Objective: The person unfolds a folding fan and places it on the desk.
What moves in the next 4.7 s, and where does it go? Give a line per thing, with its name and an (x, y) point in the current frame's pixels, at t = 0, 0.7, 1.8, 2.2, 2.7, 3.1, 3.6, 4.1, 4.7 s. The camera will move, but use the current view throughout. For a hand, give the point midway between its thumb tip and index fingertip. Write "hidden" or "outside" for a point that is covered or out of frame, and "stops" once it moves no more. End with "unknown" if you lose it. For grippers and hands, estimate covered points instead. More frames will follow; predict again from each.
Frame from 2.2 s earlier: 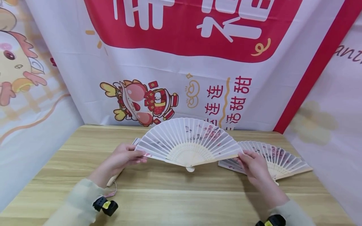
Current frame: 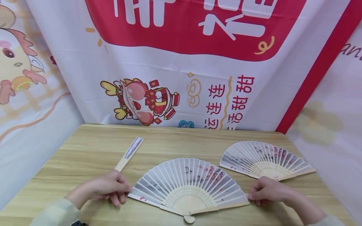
white floral folding fan: (188, 187) (195, 191) stops
white folding fan with pink tassel: (123, 162) (123, 162) (125, 163) (133, 160) (158, 157) (170, 156) (181, 156) (181, 157) (179, 151)
left hand: (128, 192) (118, 158) (121, 166) (132, 163) (156, 160) (167, 160) (178, 160) (178, 160) (173, 153)
right hand: (247, 198) (241, 157) (204, 142) (193, 142) (183, 138) (184, 137) (190, 135) (189, 134) (193, 130)

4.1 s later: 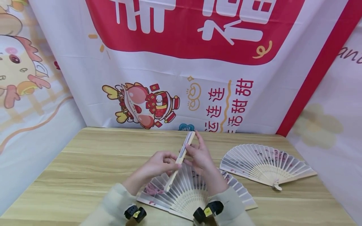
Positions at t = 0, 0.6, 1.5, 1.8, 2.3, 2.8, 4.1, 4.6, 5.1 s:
white folding fan with pink tassel: (180, 159) (179, 153) (176, 159) (175, 160) (175, 160) (175, 159) (174, 156) (174, 155) (175, 153)
left hand: (178, 163) (173, 155) (173, 158) (172, 159) (171, 160) (170, 160) (166, 159) (164, 158) (163, 157)
right hand: (189, 137) (193, 133) (179, 137) (176, 139) (176, 140) (176, 141) (180, 140) (184, 140) (186, 139)

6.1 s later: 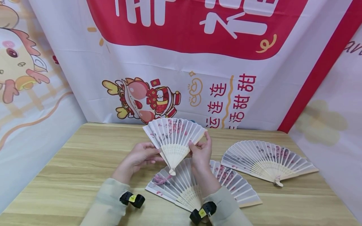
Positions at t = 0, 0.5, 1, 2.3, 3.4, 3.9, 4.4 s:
white folding fan with pink tassel: (174, 144) (172, 143) (172, 142) (167, 141) (161, 137) (156, 138) (147, 132)
left hand: (159, 150) (156, 149) (153, 148) (146, 152) (139, 150) (134, 151) (124, 146)

